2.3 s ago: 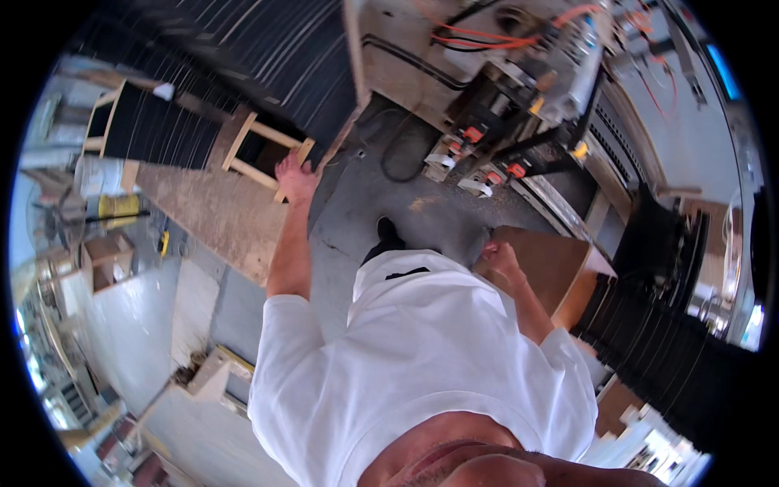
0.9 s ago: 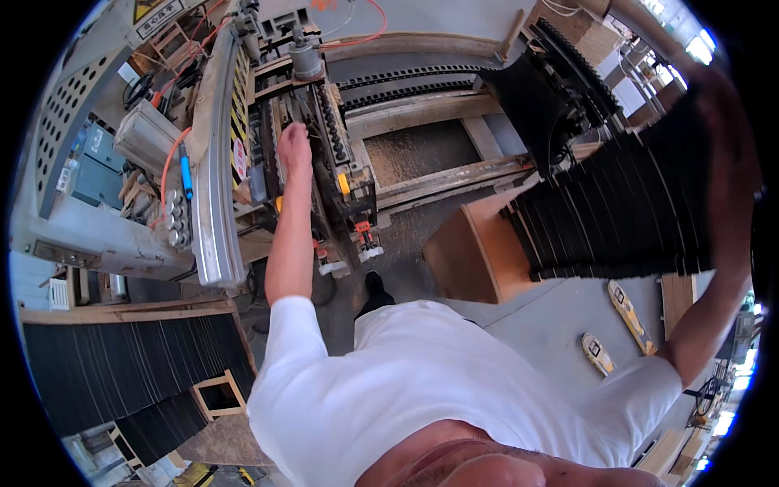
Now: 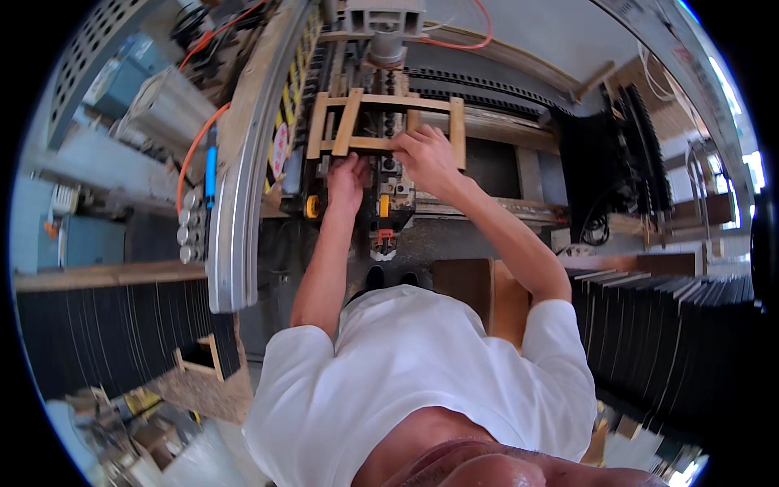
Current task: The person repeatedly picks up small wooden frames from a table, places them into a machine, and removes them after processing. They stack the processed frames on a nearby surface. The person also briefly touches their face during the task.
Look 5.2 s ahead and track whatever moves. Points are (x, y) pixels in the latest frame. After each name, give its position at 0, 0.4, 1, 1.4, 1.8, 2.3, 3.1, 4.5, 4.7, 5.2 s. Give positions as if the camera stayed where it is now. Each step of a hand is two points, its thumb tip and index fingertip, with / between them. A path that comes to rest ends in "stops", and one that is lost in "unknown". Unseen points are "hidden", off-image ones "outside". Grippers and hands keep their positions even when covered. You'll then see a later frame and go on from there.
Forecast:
small wooden frame: (362, 127) (357, 139) (338, 256) (305, 273) (301, 278) (320, 263) (336, 266) (319, 278) (324, 277) (330, 269)
small wooden frame: (399, 125) (373, 137) (347, 91) (346, 80) (342, 55) (344, 53) hidden (374, 53) stops
left hand: (353, 154)/(355, 151) (345, 165)/(349, 157) (322, 286)/(320, 271) (290, 297)/(291, 285) (292, 303)/(292, 295) (312, 289)/(313, 285) (320, 287)/(321, 283) (300, 297)/(301, 297) (307, 299)/(308, 298) (314, 288)/(315, 287)
right hand: (401, 153)/(398, 149) (371, 160)/(367, 150) (351, 108)/(345, 99) (347, 95)/(341, 87) (347, 71)/(342, 66) (338, 67)/(333, 66) (325, 69)/(318, 65) (410, 80)/(411, 68) (399, 76)/(399, 63) (407, 75)/(409, 62)

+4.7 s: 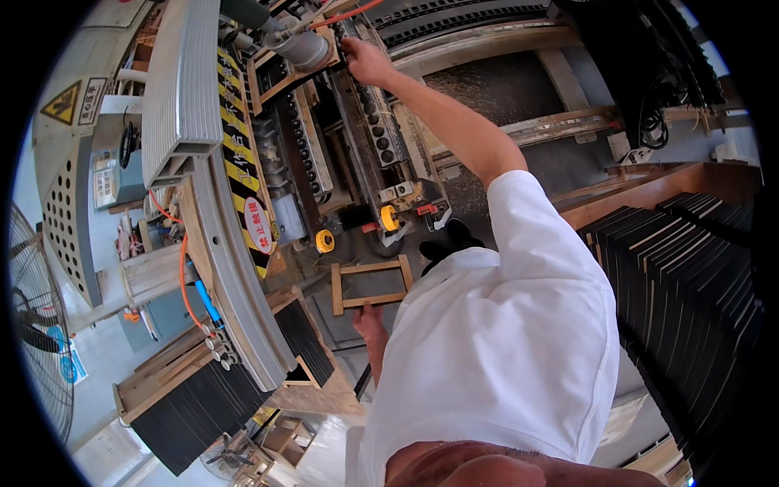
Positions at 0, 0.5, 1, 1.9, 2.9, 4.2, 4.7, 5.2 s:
small wooden frame: (371, 284) (373, 277) (380, 288) (378, 288) (331, 375) (293, 381) stops
small wooden frame: (290, 66) (302, 56) (278, 69) (280, 62) (270, 72) (287, 62) stops
left hand: (366, 303)/(367, 300) (368, 293)/(369, 290) (383, 303)/(381, 300) (383, 301)/(379, 297) (348, 388)/(344, 385) (361, 344)/(356, 337) (428, 301)/(427, 294) (422, 277)/(422, 272)
right hand: (350, 54)/(343, 40) (358, 47)/(353, 32) (287, 98)/(279, 91) (282, 80)/(276, 82) (269, 89)/(264, 81) (415, 338)/(408, 326) unknown

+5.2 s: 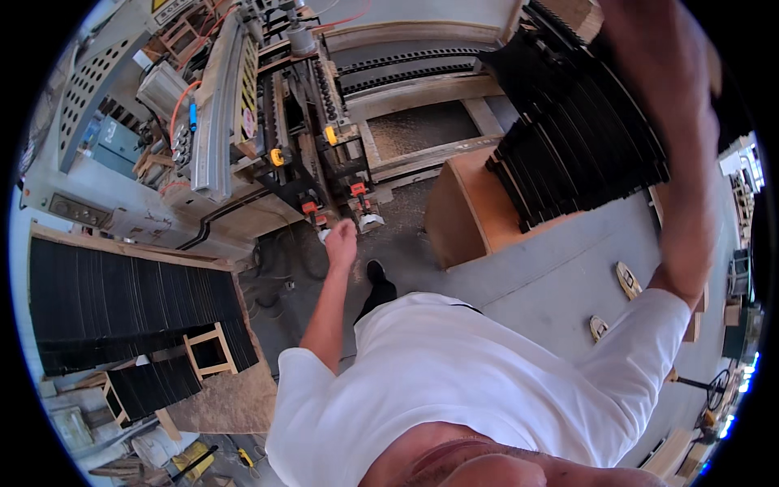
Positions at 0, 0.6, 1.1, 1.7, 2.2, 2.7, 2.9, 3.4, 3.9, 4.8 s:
small wooden frame: (285, 56) (285, 56) (289, 73) (290, 90) (306, 132) (285, 200) (281, 224) (291, 232) (303, 221) (308, 247)
small wooden frame: hidden (432, 108) (400, 85) (300, 92) (287, 91) (285, 83) (280, 74) (273, 68) (268, 79) (269, 65)
left hand: (351, 224)/(351, 223) (275, 80)/(286, 88) (283, 85)/(286, 95) (296, 121)/(296, 115) (310, 163)/(306, 159) (291, 240)/(287, 232) (286, 255)/(283, 250) (299, 258)/(297, 255) (308, 244)/(308, 243) (315, 262)/(315, 261)
right hand: outside (426, 126)/(425, 116) (394, 98)/(394, 89) (307, 109)/(301, 103) (293, 105)/(288, 100) (284, 95)/(279, 93) (278, 87)/(272, 83) (273, 75)/(268, 76) (274, 83)/(270, 85) (270, 79)/(265, 81)

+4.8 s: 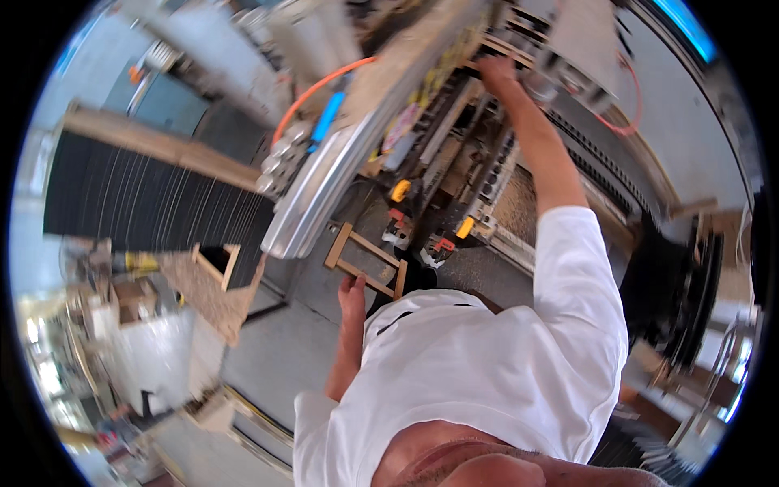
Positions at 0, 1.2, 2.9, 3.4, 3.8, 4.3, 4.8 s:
small wooden frame: (366, 263) (224, 254) (215, 253) stops
small wooden frame: (502, 58) hidden (516, 80) (516, 80) (516, 80) (519, 79) (490, 133)
small wooden frame: hidden hidden hidden hidden hidden (592, 318) (516, 141)
left hand: (361, 276)/(362, 272) (209, 270)/(212, 270) (258, 251)/(245, 239) (416, 285)/(423, 271) (490, 127)/(489, 124) (500, 76)/(496, 83) (469, 156)/(475, 149)
right hand: (489, 75)/(482, 70) (403, 277)/(404, 274) (498, 348)/(509, 338) unknown

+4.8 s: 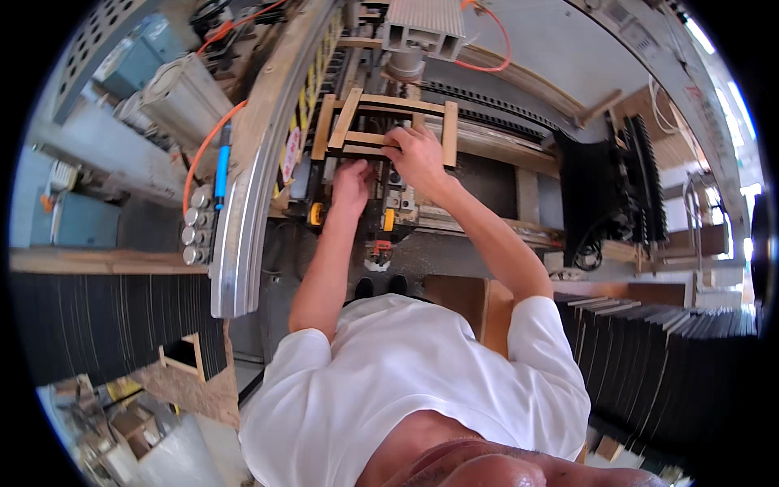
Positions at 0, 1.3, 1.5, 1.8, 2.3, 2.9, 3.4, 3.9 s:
small wooden frame: (369, 129) (310, 289) (303, 288) (308, 283) (322, 273) (311, 287) (257, 350) (185, 370)
small wooden frame: (394, 124) (365, 86) (368, 70) (360, 63) (350, 63) (361, 56) (367, 59) hidden
left hand: (361, 159)/(363, 150) (297, 311)/(298, 299) (291, 313)/(292, 302) (297, 308)/(298, 299) (313, 295)/(313, 288) (310, 306)/(310, 301) (265, 366)/(263, 358) (187, 386)/(187, 381)
right hand: (390, 151)/(395, 145) (361, 103)/(357, 95) (363, 86)/(360, 83) (362, 77)/(360, 80) (354, 69)/(353, 68) (354, 73)/(345, 71) (368, 67)/(367, 61) (350, 222)/(349, 219)

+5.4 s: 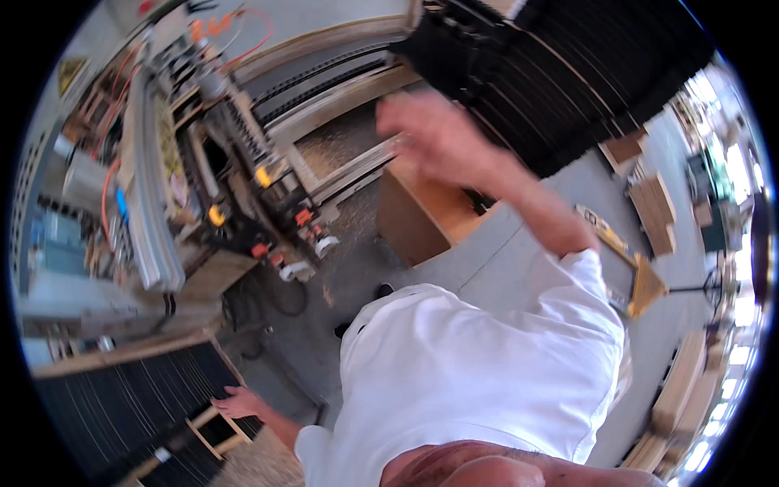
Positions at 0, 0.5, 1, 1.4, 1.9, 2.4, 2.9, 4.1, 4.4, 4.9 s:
small wooden frame: (192, 105) (192, 105) (192, 105) (205, 109) (214, 132) (238, 187) (237, 261) (253, 262) (256, 262) (260, 279)
small wooden frame: hidden hidden outside (319, 63) (227, 132) (214, 126) (208, 121) (191, 119) (185, 121) (192, 97)
left hand: (224, 389)/(211, 400) (278, 203)/(272, 199) (199, 112)/(209, 121) (202, 124)/(207, 131) (230, 171)/(229, 163) (249, 229)/(246, 222) (250, 298)/(247, 289) (263, 291)/(263, 289) (265, 289)/(265, 287) (278, 297)/(277, 295)

